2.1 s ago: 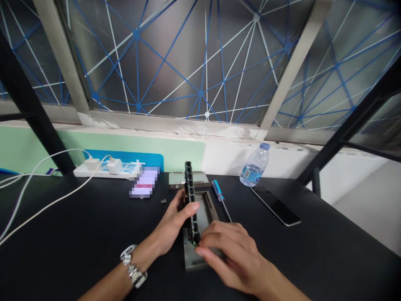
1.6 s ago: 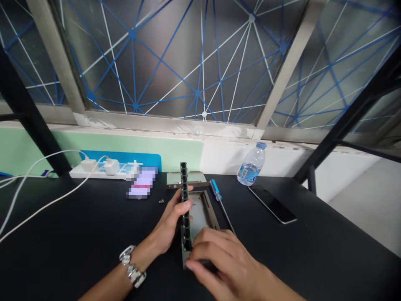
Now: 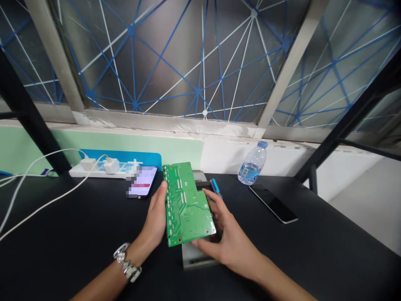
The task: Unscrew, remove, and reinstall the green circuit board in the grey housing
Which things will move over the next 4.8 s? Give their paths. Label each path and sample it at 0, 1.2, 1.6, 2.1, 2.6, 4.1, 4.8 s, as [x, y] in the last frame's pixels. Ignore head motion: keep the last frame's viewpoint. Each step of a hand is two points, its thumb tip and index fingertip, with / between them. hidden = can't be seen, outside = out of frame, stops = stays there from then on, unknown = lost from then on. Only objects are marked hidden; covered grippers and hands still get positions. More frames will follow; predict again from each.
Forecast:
green circuit board: [187, 206] [190, 206] [195, 212] [194, 202] [198, 202] [204, 211] [199, 197]
left hand: [167, 183]/[176, 184] [184, 186]/[190, 187] [193, 192]/[194, 191] [183, 189]/[189, 181] [188, 220]/[206, 213] [187, 205]/[200, 190] [188, 197]/[184, 208]
right hand: [194, 242]/[201, 192] [202, 239]/[188, 200] [200, 239]/[190, 205] [210, 206]/[206, 204] [216, 205]/[206, 192] [215, 228]/[217, 183] [214, 217]/[214, 219]

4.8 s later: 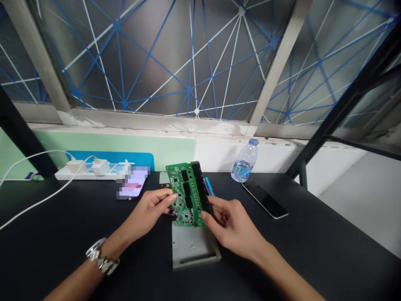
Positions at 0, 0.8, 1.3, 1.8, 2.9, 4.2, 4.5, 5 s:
green circuit board: [189, 196] [175, 213] [183, 218] [188, 203] [190, 215] [194, 206] [191, 214] [196, 195]
right hand: [203, 216]/[204, 217] [183, 255]/[184, 201] [186, 234]/[189, 199] [197, 205]/[198, 190] [194, 215]/[188, 193] [201, 221]/[201, 214] [191, 235]/[192, 193] [205, 223]/[198, 217]

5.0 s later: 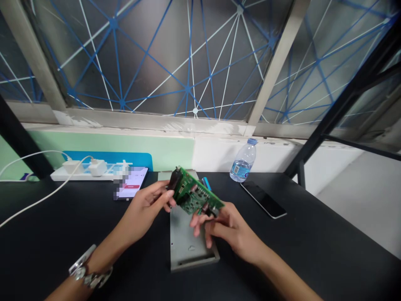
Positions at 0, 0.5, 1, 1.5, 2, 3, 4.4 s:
green circuit board: [194, 196] [182, 210] [190, 216] [187, 210] [194, 217] [184, 227] [187, 230]
left hand: [174, 193]/[176, 190] [180, 203]/[194, 187] [179, 196]/[183, 189] [175, 198]/[185, 189] [177, 197]/[189, 194] [178, 204]/[175, 193] [182, 219]/[185, 214]
right hand: [203, 224]/[195, 218] [196, 229]/[197, 207] [201, 217]/[200, 204] [194, 208]/[187, 204] [192, 211]/[190, 210] [199, 218]/[194, 201] [205, 226]/[197, 218]

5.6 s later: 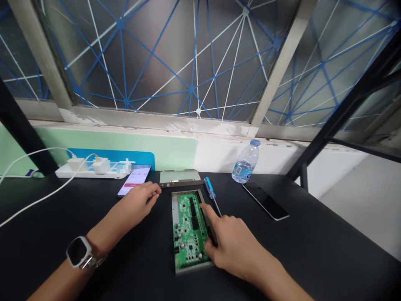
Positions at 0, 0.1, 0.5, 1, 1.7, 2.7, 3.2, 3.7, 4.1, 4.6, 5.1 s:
green circuit board: [190, 228] [190, 228] [190, 228] [190, 228] [184, 231] [180, 233] stops
blue-handled screwdriver: [213, 196] [213, 196] [213, 196] [213, 196] [213, 196] [223, 185] [227, 189] [228, 188] [227, 182] [197, 146] [196, 146]
small metal screw: [154, 200] [154, 200] [154, 200] hidden hidden hidden [176, 192] [176, 192] [174, 190] [165, 183] [168, 184]
left hand: [157, 195]/[160, 197] [152, 196]/[157, 199] [155, 200]/[159, 202] [161, 195]/[162, 201] [181, 204]/[181, 209] [177, 193]/[177, 196] [174, 191]/[175, 193] [174, 191]/[175, 193] [170, 191]/[173, 190] [163, 185]/[166, 183] [167, 185]/[169, 183]
right hand: [212, 239]/[202, 207] [212, 238]/[202, 206] [208, 228]/[206, 201] [209, 223]/[207, 210] [200, 222]/[200, 208] [216, 186]/[216, 190] [218, 187]/[217, 190] [218, 187]/[215, 188] [214, 186]/[209, 185] [189, 155]/[185, 159] [186, 154]/[185, 161]

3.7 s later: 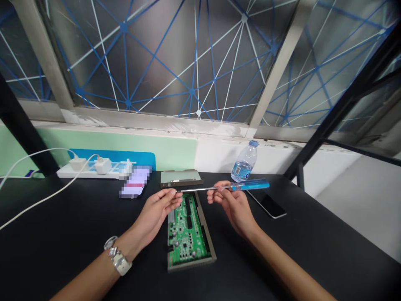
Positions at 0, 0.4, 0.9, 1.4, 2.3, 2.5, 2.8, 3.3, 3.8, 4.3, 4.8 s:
blue-handled screwdriver: [229, 187] [228, 182] [200, 147] [199, 147] [179, 161] [177, 161] [179, 162] [183, 162] stops
small metal screw: [179, 191] [177, 189] [168, 183] [172, 184] hidden hidden hidden hidden hidden hidden hidden
left hand: [176, 191]/[178, 193] [173, 191]/[176, 190] [166, 185]/[169, 183] [170, 185]/[171, 183] [167, 215]/[170, 207] [172, 215]/[170, 208] [176, 216]/[172, 210] [178, 216]/[172, 210] [178, 217]/[178, 212] [179, 214]/[186, 191] [178, 215]/[185, 192]
right hand: [219, 186]/[217, 188] [216, 185]/[211, 184] [192, 155]/[188, 159] [189, 155]/[188, 161] [174, 171]/[175, 177] [174, 172]/[175, 177] [175, 171]/[179, 178] [177, 172]/[182, 180] [180, 173]/[179, 174] [176, 175]/[181, 177] [178, 175]/[182, 179]

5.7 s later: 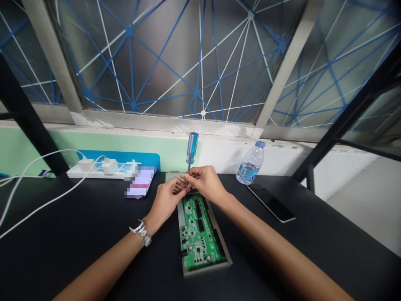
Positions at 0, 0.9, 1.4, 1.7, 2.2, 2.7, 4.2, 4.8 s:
right hand: [182, 176]/[188, 185] [183, 175]/[185, 177] [183, 177]/[184, 178] [181, 176]/[186, 176] [184, 176]/[187, 178] [185, 176]/[185, 177] [184, 165]/[194, 165] [191, 167]/[191, 163]

